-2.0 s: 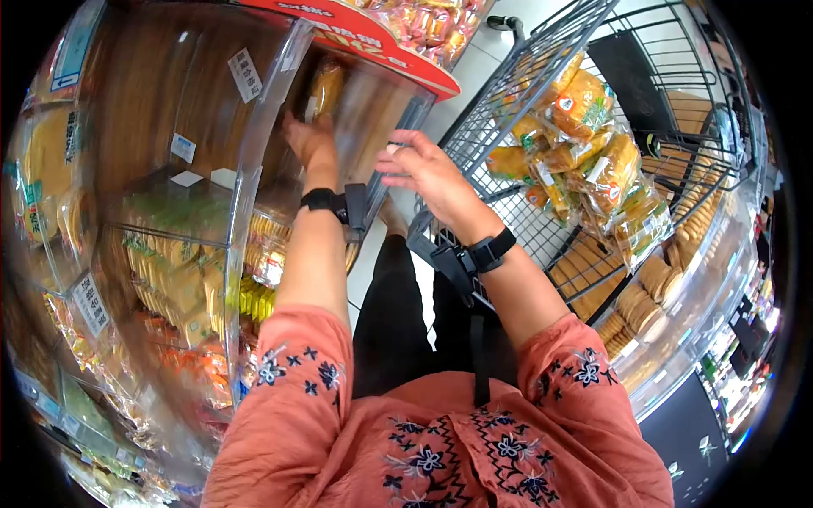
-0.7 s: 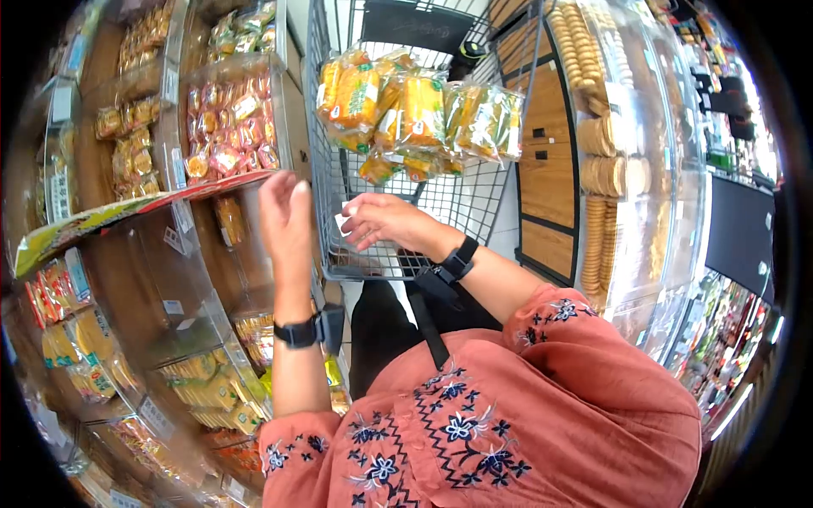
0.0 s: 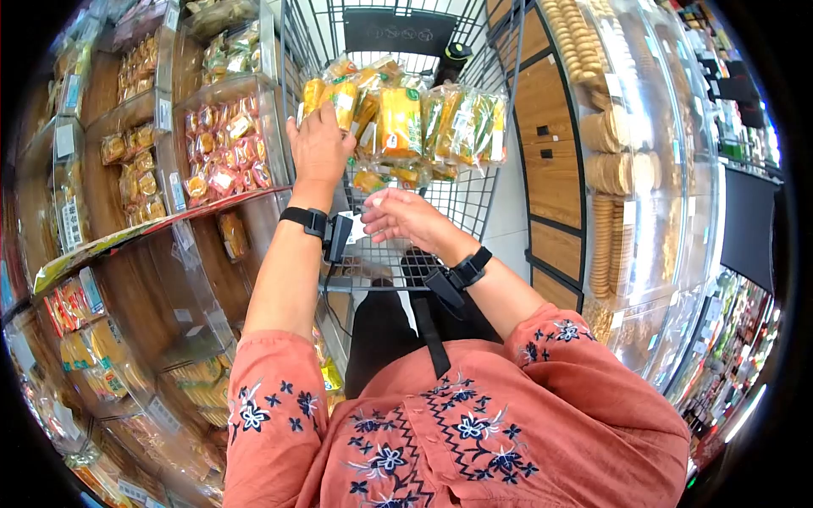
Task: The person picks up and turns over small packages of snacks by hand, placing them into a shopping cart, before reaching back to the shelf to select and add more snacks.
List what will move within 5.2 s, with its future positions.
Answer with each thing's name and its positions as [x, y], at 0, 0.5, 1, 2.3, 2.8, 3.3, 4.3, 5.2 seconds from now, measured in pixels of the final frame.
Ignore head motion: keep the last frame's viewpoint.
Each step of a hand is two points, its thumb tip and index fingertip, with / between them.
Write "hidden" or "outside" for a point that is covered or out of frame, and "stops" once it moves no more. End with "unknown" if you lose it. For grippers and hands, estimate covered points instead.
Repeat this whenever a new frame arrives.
yellow cake in clear wrapper: [337, 104] [330, 154] [291, 209] [242, 227] [248, 234] [247, 230] [255, 232] [247, 231]
left hand: [347, 135]/[327, 105] [341, 201]/[313, 168] [258, 249]/[257, 236] [254, 239]/[238, 241] [265, 255]/[253, 263] [249, 247]/[259, 245] [274, 245]/[283, 246] [245, 250]/[256, 245]
right hand: [377, 197]/[370, 203] [361, 123]/[327, 131] [306, 169]/[275, 195] [263, 236]/[269, 240] [261, 239]/[266, 245] stops

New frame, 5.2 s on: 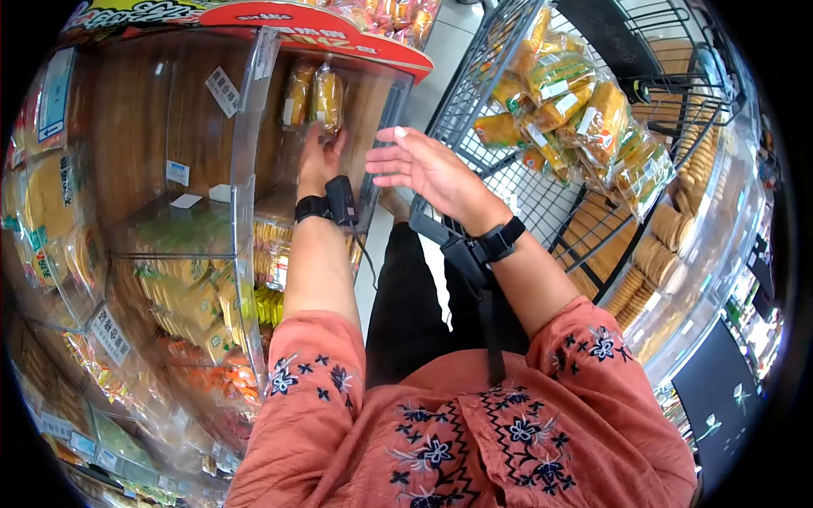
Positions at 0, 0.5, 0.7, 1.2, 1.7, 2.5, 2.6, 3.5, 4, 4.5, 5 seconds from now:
yellow cake in clear wrapper: [603, 123] [603, 123] [603, 123] [603, 123] [607, 123] [532, 153] [513, 149] [355, 111] stops
left hand: [312, 123]/[324, 123] [307, 130]/[315, 129] [327, 142]/[332, 144] [624, 147]/[582, 115] [627, 140]/[604, 130] [534, 171]/[518, 159] [509, 169]/[497, 160] [361, 133]/[331, 120] [342, 140]/[321, 153] [324, 121]/[340, 128] [530, 137]/[501, 108]
right hand: [403, 132]/[379, 139] [407, 139]/[386, 147] [483, 164]/[455, 166] [603, 204]/[582, 196] [612, 208]/[594, 200] [585, 158]/[551, 146] [565, 155]/[532, 143] [445, 150]/[427, 146] [441, 158]/[421, 155] [451, 159]/[432, 159] [645, 220]/[626, 213]

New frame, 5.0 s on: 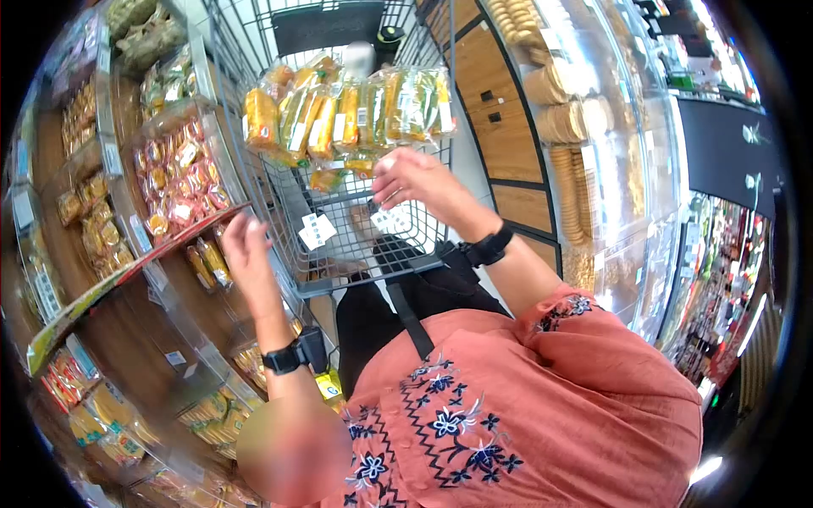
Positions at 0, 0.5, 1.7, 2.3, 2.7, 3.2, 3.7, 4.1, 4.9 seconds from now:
yellow cake in clear wrapper: [409, 107] [433, 97] [290, 345] [236, 450] [237, 464] [235, 458] [233, 435] [236, 454] [240, 447]
left hand: [254, 223]/[244, 215] [436, 132]/[400, 99] [245, 395]/[269, 326] [268, 446]/[210, 446] [263, 456]/[212, 470] [256, 457]/[217, 465] unknown
right hand: [388, 162]/[378, 172] [456, 117]/[437, 122] [297, 277]/[292, 271] [220, 420]/[199, 384] [205, 430]/[201, 415] [202, 410]/[203, 406] [205, 410]/[203, 399] [207, 409]/[205, 398] [213, 399]/[211, 390]

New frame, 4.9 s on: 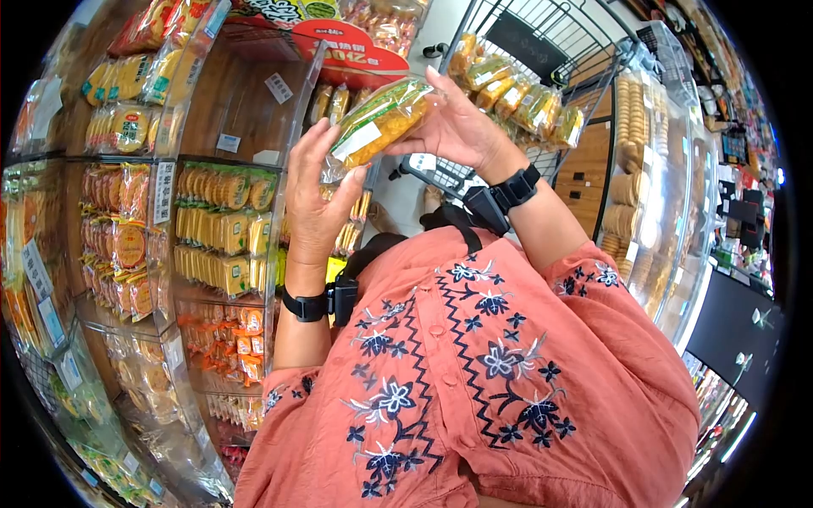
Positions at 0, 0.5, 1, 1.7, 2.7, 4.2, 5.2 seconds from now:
yellow cake in clear wrapper: [379, 122] [392, 119] [400, 112] [383, 103] [379, 112] stops
yellow cake in clear wrapper: [569, 126] [569, 126] [569, 126] [569, 126] [569, 126] [569, 122] [535, 112]
left hand: [358, 168]/[338, 127] [369, 156]/[353, 119] [373, 143]/[365, 110] [385, 125]/[363, 103] [379, 131]/[366, 124] [455, 136]/[446, 132] [527, 102]/[535, 118]
right hand: [433, 66]/[382, 89] [441, 67]/[392, 88] [440, 69]/[396, 96] [408, 79]/[391, 100] [461, 107]/[443, 119] [558, 130]/[574, 136] [553, 128]/[549, 134]

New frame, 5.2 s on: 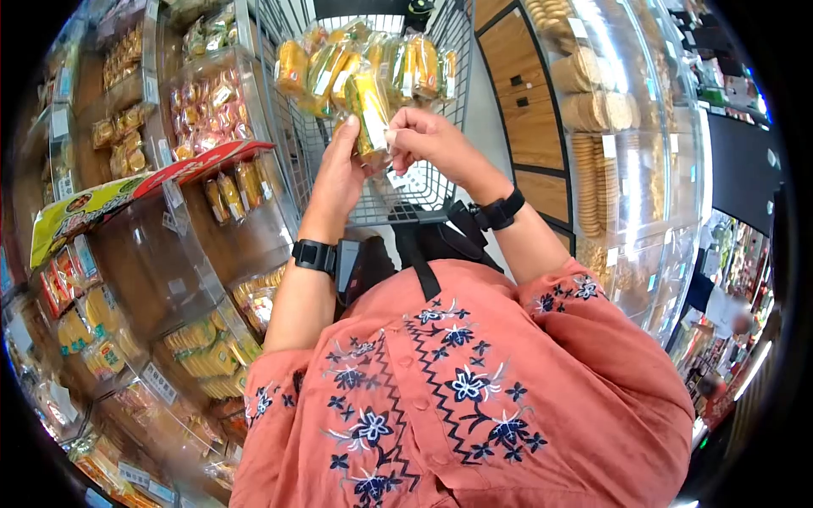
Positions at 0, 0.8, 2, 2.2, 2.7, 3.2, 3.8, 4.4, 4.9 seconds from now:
yellow cake in clear wrapper: [264, 178] [264, 178] [264, 178] [264, 178] [264, 178] [264, 178] [258, 162] stops
yellow cake in clear wrapper: [370, 114] [286, 168] [247, 226] [241, 221] [255, 228] [264, 223] stops
left hand: [347, 119]/[377, 118] [258, 180]/[287, 172] [246, 231]/[251, 226] [251, 229]/[243, 229] [261, 241]/[253, 237] [269, 234]/[255, 233] [227, 212]/[246, 212] stops
right hand: [391, 134]/[394, 140] [295, 170]/[301, 151] [258, 216]/[265, 210] [247, 222]/[256, 216] [249, 212]/[258, 209] [246, 196]/[258, 186] [237, 181]/[255, 160] [241, 191]/[253, 180] [240, 183]/[254, 163]

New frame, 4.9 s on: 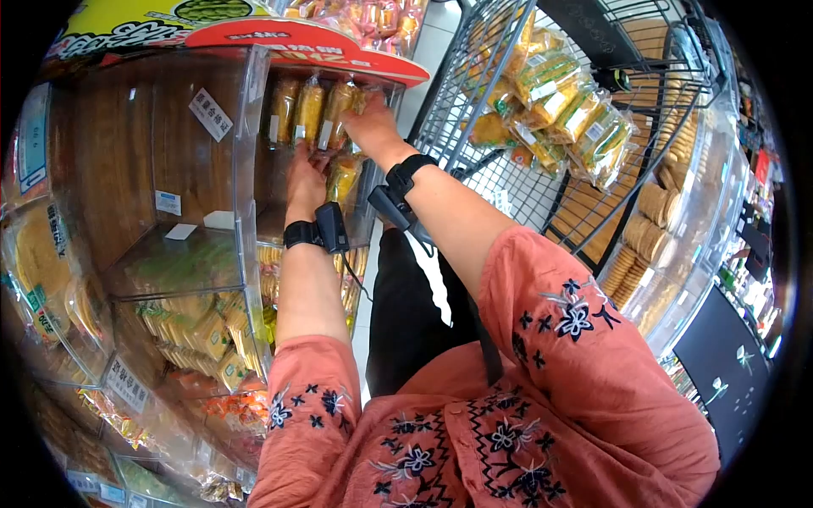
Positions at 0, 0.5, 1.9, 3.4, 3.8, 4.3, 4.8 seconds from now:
yellow cake in clear wrapper: [343, 178] [343, 178] [326, 177] [286, 176] [277, 176] [284, 178] [284, 178]
left hand: [298, 140]/[315, 144] [295, 140]/[312, 143] [330, 198]/[307, 183] [321, 189]/[305, 188] [309, 179]/[288, 169] [321, 180]/[319, 179] [420, 214]/[406, 198]
right hand: [344, 112]/[373, 96] [343, 114]/[370, 97] [350, 148]/[362, 136] [353, 147]/[362, 136] [347, 149]/[358, 135] [480, 168]/[468, 158] [639, 152]/[631, 152]

